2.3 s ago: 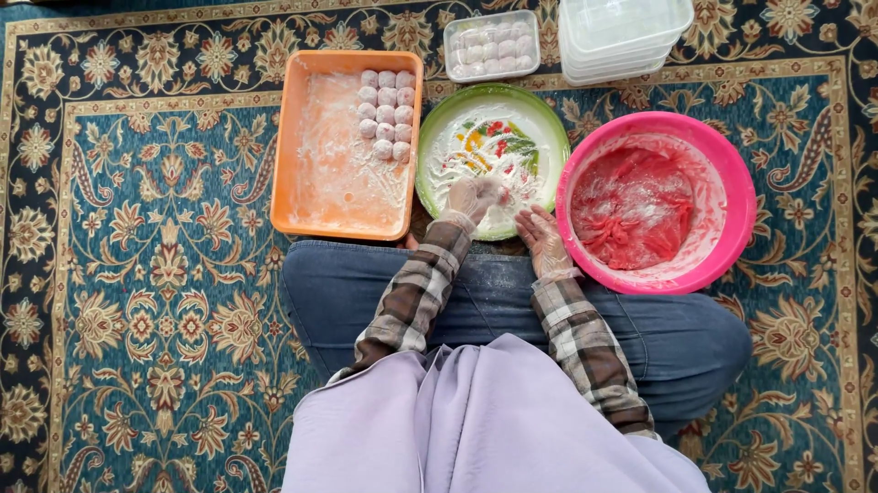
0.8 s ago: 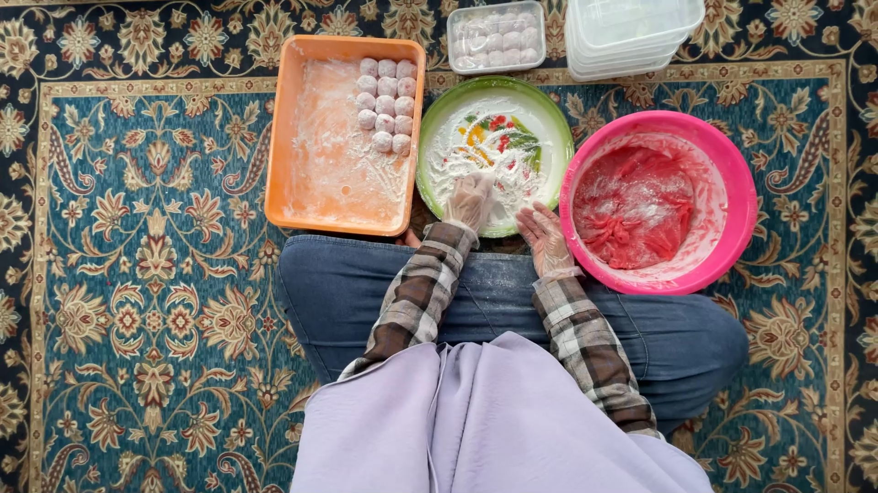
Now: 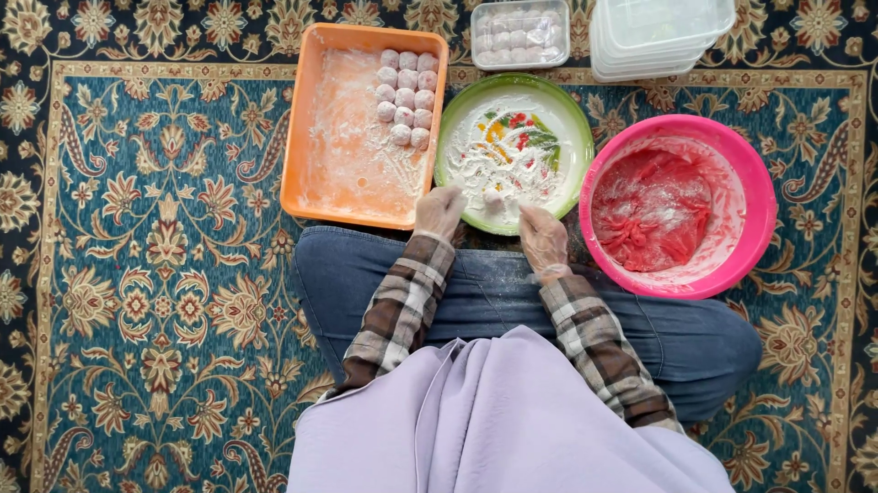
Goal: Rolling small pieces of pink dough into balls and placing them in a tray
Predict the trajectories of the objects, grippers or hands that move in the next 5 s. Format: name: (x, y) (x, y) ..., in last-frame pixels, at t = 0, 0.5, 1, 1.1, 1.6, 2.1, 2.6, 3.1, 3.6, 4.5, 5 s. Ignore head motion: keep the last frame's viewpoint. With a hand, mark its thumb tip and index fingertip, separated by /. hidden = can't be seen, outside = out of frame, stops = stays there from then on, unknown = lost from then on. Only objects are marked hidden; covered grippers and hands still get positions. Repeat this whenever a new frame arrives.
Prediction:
flour-coated pink dough ball: (494, 205) hidden hidden hidden hidden hidden (497, 196) hidden hidden (415, 137) (378, 128)
left hand: (466, 201)/(466, 191) (452, 186)/(459, 174) (459, 176)/(458, 156) (455, 172)/(454, 152) (447, 167)/(449, 150) (448, 165)/(449, 149) (446, 163)/(448, 148) (452, 167)/(452, 151) (491, 196)/(475, 171) (436, 143)/(435, 146) (386, 119)/(372, 115)
right hand: (517, 218)/(517, 204) (487, 193)/(501, 187) (497, 206)/(499, 194) (498, 202)/(499, 189) (487, 185)/(497, 182) (479, 193)/(480, 185) (488, 210)/(496, 184) (504, 195)/(515, 196) (519, 200)/(523, 185) (533, 199)/(535, 183) (535, 193)/(534, 178)

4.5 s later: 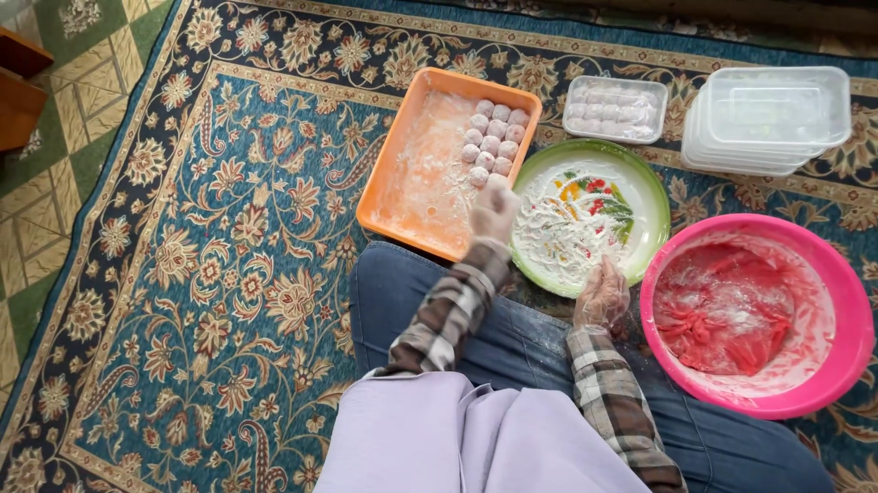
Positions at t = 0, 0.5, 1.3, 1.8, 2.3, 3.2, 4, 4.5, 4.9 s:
flour-coated pink dough ball: (497, 185) (463, 169) (470, 169) (462, 168) stops
clear plastic container: (772, 114) (772, 114) (772, 114) (772, 114) (772, 113) (581, 257) (522, 248) (519, 244) (534, 251)
clear plastic lid: (778, 108) (778, 108) (778, 108) (778, 108) (780, 109) (585, 256) (518, 247) (514, 242) (544, 253)
left hand: (517, 195)/(515, 197) (473, 163)/(461, 157) (472, 159)/(466, 162) (673, 134)/(653, 140) (732, 143)/(718, 157) (541, 302)/(539, 304) (502, 267)/(523, 263) (522, 271)/(512, 239) (515, 278)/(512, 244)
right hand: (600, 269)/(605, 254) (602, 263)/(605, 249) (599, 259)/(602, 245) (607, 266)/(611, 253) (619, 268)/(625, 254) (587, 281)/(633, 269) (497, 316)/(530, 277) (525, 297)/(536, 275) (537, 289)/(534, 275)

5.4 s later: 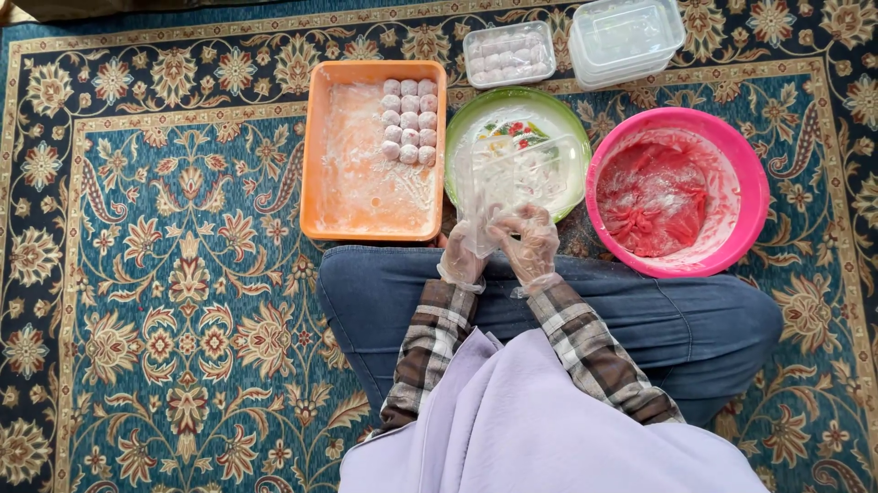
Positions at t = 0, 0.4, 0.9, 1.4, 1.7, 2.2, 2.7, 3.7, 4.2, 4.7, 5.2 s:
clear plastic container: (483, 196) (479, 188) (472, 178) (473, 167) (482, 166) (484, 168) (481, 171) (379, 132) (363, 139) (417, 186) (430, 192)
clear plastic lid: (528, 181) (528, 172) (578, 79) (570, 45) (561, 67) (568, 82) stops
left hand: (474, 221)/(494, 196) (453, 219)/(475, 186) (438, 206)/(468, 178) (446, 204)/(467, 175) (453, 196)/(457, 180) (467, 204)/(452, 188) (487, 200)/(457, 189) (371, 171)/(361, 160) (348, 175)/(349, 168) (403, 185)/(397, 190) (410, 191)/(406, 198)
right hand: (490, 229)/(500, 220) (502, 208)/(517, 205) (588, 122)/(595, 130) (583, 82)/(593, 92) (581, 104)/(582, 105) (522, 159)/(530, 153) (521, 180)/(523, 183) (471, 143)/(475, 136) (428, 144)/(425, 135) (454, 158)/(455, 142) (419, 132)/(428, 127)

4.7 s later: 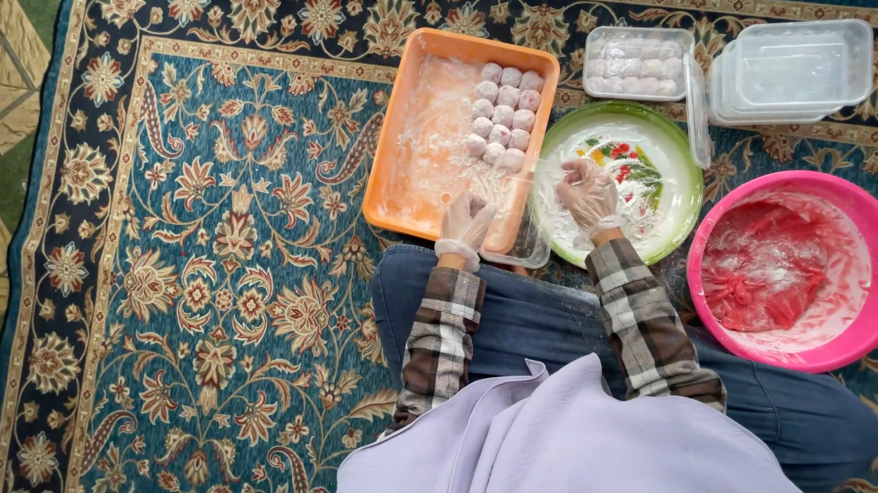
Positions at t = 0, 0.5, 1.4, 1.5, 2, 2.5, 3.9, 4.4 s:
flour-coated pink dough ball: (475, 145) (475, 145) (475, 145) (475, 145) (475, 145) (475, 145) hidden (505, 145)
flour-coated pink dough ball: (513, 160) (513, 160) (518, 186) (519, 189) (523, 208) hidden (507, 246) (508, 245)
clear plastic container: (516, 215) (530, 226) (528, 229) (528, 229) (540, 212) (536, 208) (520, 229) (529, 220)
left hand: (497, 208)/(485, 207) (503, 216)/(494, 220) (499, 224)/(490, 226) (499, 219)/(491, 221) (506, 210)/(497, 213) (505, 209)/(496, 212) (501, 204)/(493, 207) (500, 201)/(495, 197)
right hand: (559, 187)/(563, 168) (520, 143)/(530, 139) (495, 145)/(502, 136) (506, 141)/(516, 137) (514, 212)/(527, 196) (507, 235)/(511, 233) (472, 143)/(473, 145) (491, 155)/(505, 134)

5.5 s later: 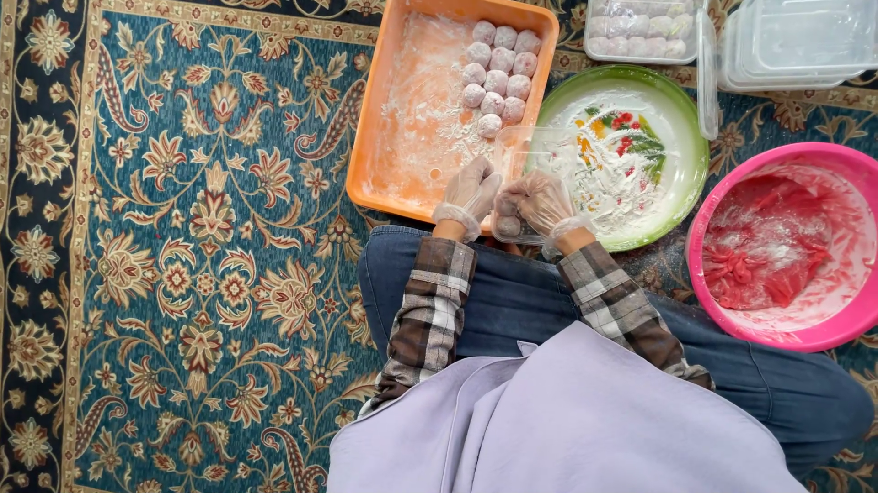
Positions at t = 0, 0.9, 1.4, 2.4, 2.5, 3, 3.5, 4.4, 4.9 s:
flour-coated pink dough ball: (490, 126) hidden hidden (518, 178) (517, 185) (513, 184) (515, 185) stops
flour-coated pink dough ball: (513, 111) (513, 111) (513, 111) (513, 111) (513, 111) (513, 111) (519, 80) (531, 125) (539, 154)
left hand: (497, 179)/(491, 183) (498, 177)/(494, 185) (496, 177)/(496, 182) (503, 180)/(496, 178) (502, 180)/(495, 177) (500, 178)/(493, 177) (504, 176)/(498, 178) (510, 177)/(501, 180) (515, 180)/(511, 157)
right hand: (504, 198)/(499, 192) (488, 110)/(497, 104) (468, 109)/(475, 105) (515, 181)/(513, 173) (513, 183)/(508, 173) (518, 161)/(512, 155) (516, 98)/(518, 94) (509, 96)/(517, 95) (532, 150)/(544, 140)

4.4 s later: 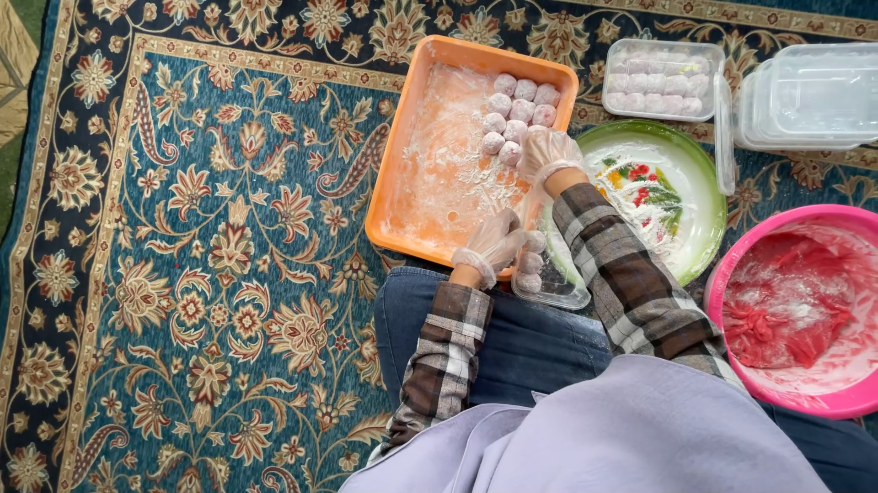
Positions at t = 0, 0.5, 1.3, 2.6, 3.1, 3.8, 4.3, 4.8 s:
flour-coated pink dough ball: (550, 185) (562, 220) hidden hidden (546, 228) hidden hidden (563, 243)
flour-coated pink dough ball: (510, 153) (510, 153) (510, 153) hidden (592, 181) hidden hidden (543, 215)
left hand: (524, 235)/(515, 236) (529, 239)/(525, 213) (524, 236)/(521, 234) (526, 232)/(530, 217) (524, 236)/(528, 211) (526, 239)/(534, 213) (534, 244)/(529, 242) (530, 241)/(524, 240)
right hand: (525, 151)/(532, 150) (547, 209)/(558, 199) (530, 222)/(531, 212) (510, 152)/(512, 152) (574, 186)/(594, 165) (537, 203)/(544, 206) (534, 209)/(541, 202) (548, 209)/(549, 203)

